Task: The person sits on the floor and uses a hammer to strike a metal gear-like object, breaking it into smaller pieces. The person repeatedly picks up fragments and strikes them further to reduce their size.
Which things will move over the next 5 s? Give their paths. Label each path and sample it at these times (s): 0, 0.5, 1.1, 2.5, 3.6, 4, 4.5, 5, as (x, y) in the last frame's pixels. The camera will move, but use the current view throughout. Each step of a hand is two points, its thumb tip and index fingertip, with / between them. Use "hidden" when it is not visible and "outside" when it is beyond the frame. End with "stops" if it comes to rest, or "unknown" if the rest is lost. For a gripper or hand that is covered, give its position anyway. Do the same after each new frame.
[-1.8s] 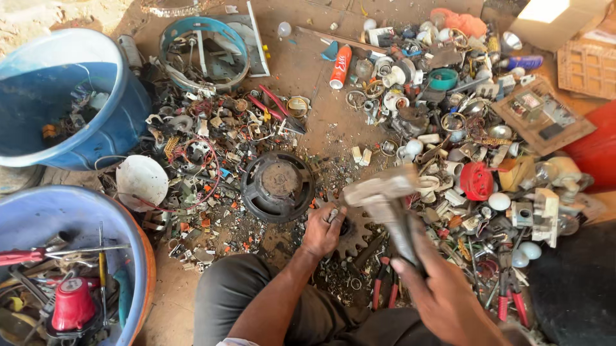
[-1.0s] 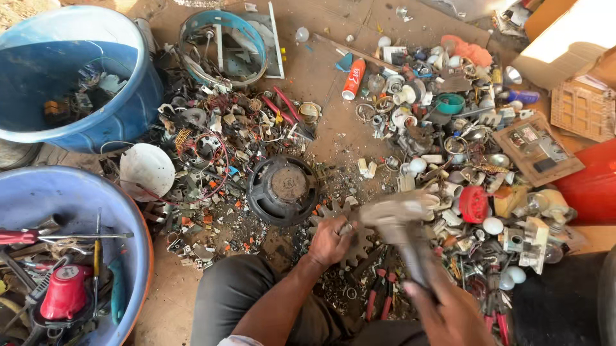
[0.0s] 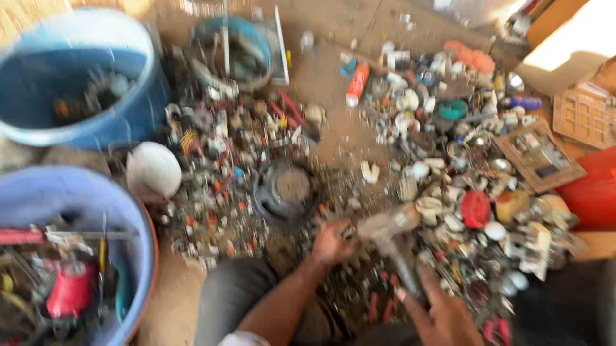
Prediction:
steel hammer: (398, 255) (405, 257) (426, 257) (430, 257) (376, 276) (383, 273) stops
metal chisel: (348, 232) hidden hidden (314, 208) (333, 249) (344, 322) (336, 339) (331, 320)
small pale metal fitting: hidden hidden hidden hidden (354, 255) (370, 313) (367, 339) (358, 329)
dark scrap fragment: hidden hidden hidden hidden hidden (381, 327) outside (370, 342)
left hand: (359, 234)/(361, 224) (357, 234)/(354, 232) (359, 236)/(354, 229) (330, 200)/(329, 215) (354, 264)/(358, 249) (364, 317)/(370, 308) outside/(368, 330) (352, 336)/(360, 323)
right hand: (411, 302)/(426, 274) (411, 291)/(423, 263) (424, 303)/(438, 269) (422, 287)/(421, 271) (374, 276)/(385, 259) (367, 326)/(371, 311) outside/(378, 338) outside/(362, 321)

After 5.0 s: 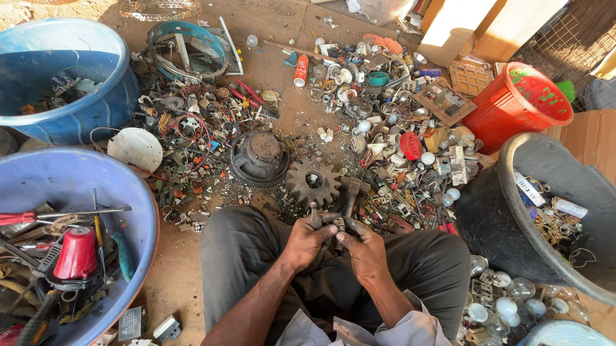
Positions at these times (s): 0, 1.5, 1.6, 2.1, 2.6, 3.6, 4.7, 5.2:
metal chisel: (317, 223) (307, 193) (307, 192) (306, 192) (287, 187) (309, 205) (316, 208) (320, 207)
small pale metal fitting: (339, 223) (327, 193) (328, 194) (328, 194) (328, 195) (328, 195) (335, 201) (336, 199)
dark scrap fragment: (350, 230) hidden (338, 199) (338, 198) (359, 196) hidden hidden hidden
left hand: (336, 228)/(339, 220) (323, 194)/(325, 194) (323, 194)/(326, 195) (324, 195)/(324, 194) (303, 186)/(305, 182) (325, 200)/(324, 188) (329, 199)/(332, 195) (332, 197)/(334, 195)
right hand: (340, 234)/(341, 219) (335, 197)/(331, 194) (329, 200)/(328, 195) (333, 198)/(329, 194) (366, 190)/(363, 190) (482, 301)/(490, 298) (339, 206)/(343, 195) (335, 201)/(339, 189)

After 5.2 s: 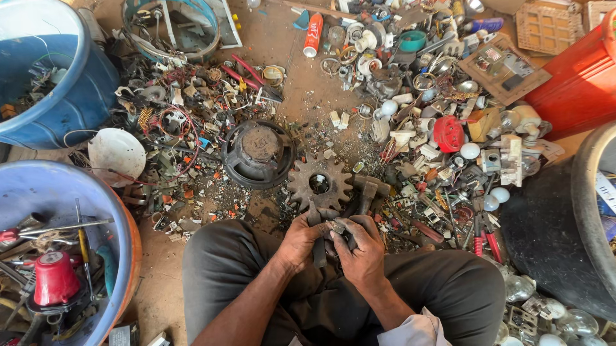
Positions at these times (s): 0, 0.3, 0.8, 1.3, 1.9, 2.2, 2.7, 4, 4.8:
metal chisel: (317, 234) (313, 228) (312, 221) (311, 219) (312, 216) (315, 218) (316, 218) (312, 211) (273, 201)
small pale metal fitting: (336, 227) (334, 222) (339, 218) (337, 216) (339, 217) (343, 219) (343, 218) (331, 212) (330, 214)
left hand: (333, 222)/(336, 218) (329, 219)/(329, 213) (331, 219)/(331, 218) (332, 221)/(333, 216) (329, 216)/(335, 214) (332, 222)/(338, 216) (335, 224)/(341, 218) (322, 210)/(328, 221) (324, 222)/(325, 207)
right hand: (333, 232)/(339, 219) (336, 230)/(339, 218) (342, 226)/(334, 215) (342, 223)/(333, 216) (350, 213)/(340, 209) (351, 218)/(336, 208) (350, 217)/(336, 211) (338, 218)/(336, 213) (341, 216)/(339, 211)

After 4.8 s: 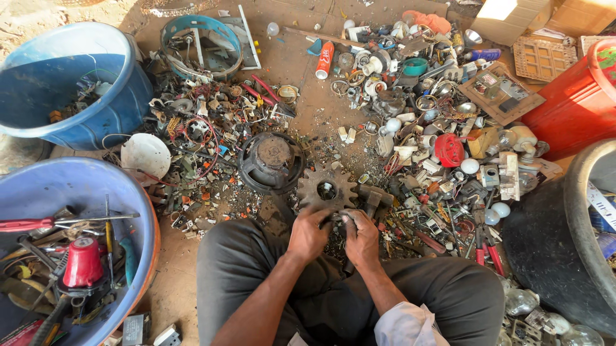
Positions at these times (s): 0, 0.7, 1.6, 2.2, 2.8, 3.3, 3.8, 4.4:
steel hammer: (371, 211) (367, 220) (339, 205) (348, 206) (331, 208) (333, 209) (347, 203) (332, 212)
small pale metal fitting: (336, 215) (312, 207) hidden hidden hidden hidden hidden hidden
left hand: (330, 223)/(331, 209) (315, 209)/(308, 201) (314, 204)/(309, 196) (313, 204)/(308, 197) (312, 205)/(310, 197) stops
right hand: (345, 218)/(344, 213) (354, 237)/(371, 228) (336, 226)/(346, 206) (343, 228)/(357, 203) (336, 233)/(345, 211) (332, 230)/(342, 207) (344, 231)/(355, 209) (335, 234)/(345, 212)

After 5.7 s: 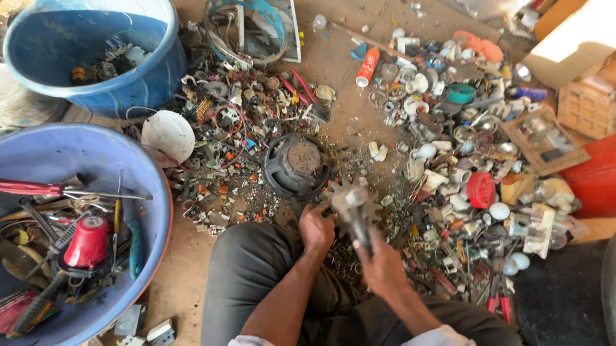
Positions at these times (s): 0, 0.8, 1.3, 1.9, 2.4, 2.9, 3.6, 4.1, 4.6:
steel hammer: (358, 221) (403, 227) (406, 227) (393, 231) (410, 230) (391, 220) (491, 288) (502, 280) (510, 230)
right hand: (359, 246)/(367, 229) (391, 247)/(393, 239) (393, 247)/(392, 239) (381, 247)/(386, 231) (386, 252)/(390, 240) (389, 246)/(390, 249) (385, 236)/(386, 237) (386, 250)/(388, 247) (397, 237)/(399, 236)

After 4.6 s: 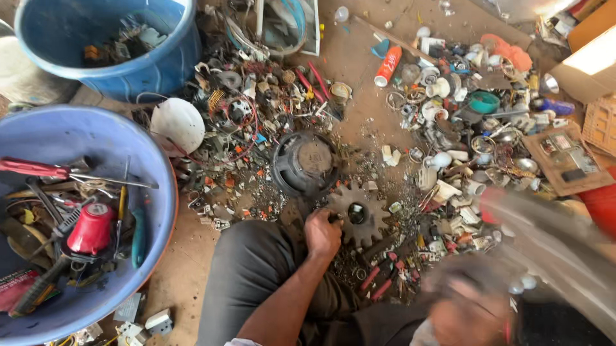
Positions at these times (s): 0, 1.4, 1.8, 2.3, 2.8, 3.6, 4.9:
steel hammer: (525, 255) (361, 233) (396, 253) stops
small pale metal fitting: (335, 217) hidden hidden hidden hidden (344, 204) (337, 217)
left hand: (341, 221)/(334, 214) (277, 204)/(287, 194) (304, 200)/(303, 195) (317, 218)/(316, 212) (312, 209)/(309, 200) (339, 206)/(344, 198) (340, 225)/(335, 216)
right hand: (404, 250)/(406, 249) (361, 255)/(371, 260) (395, 263)/(388, 272) (385, 257)/(383, 270) (388, 255)/(385, 268) stops

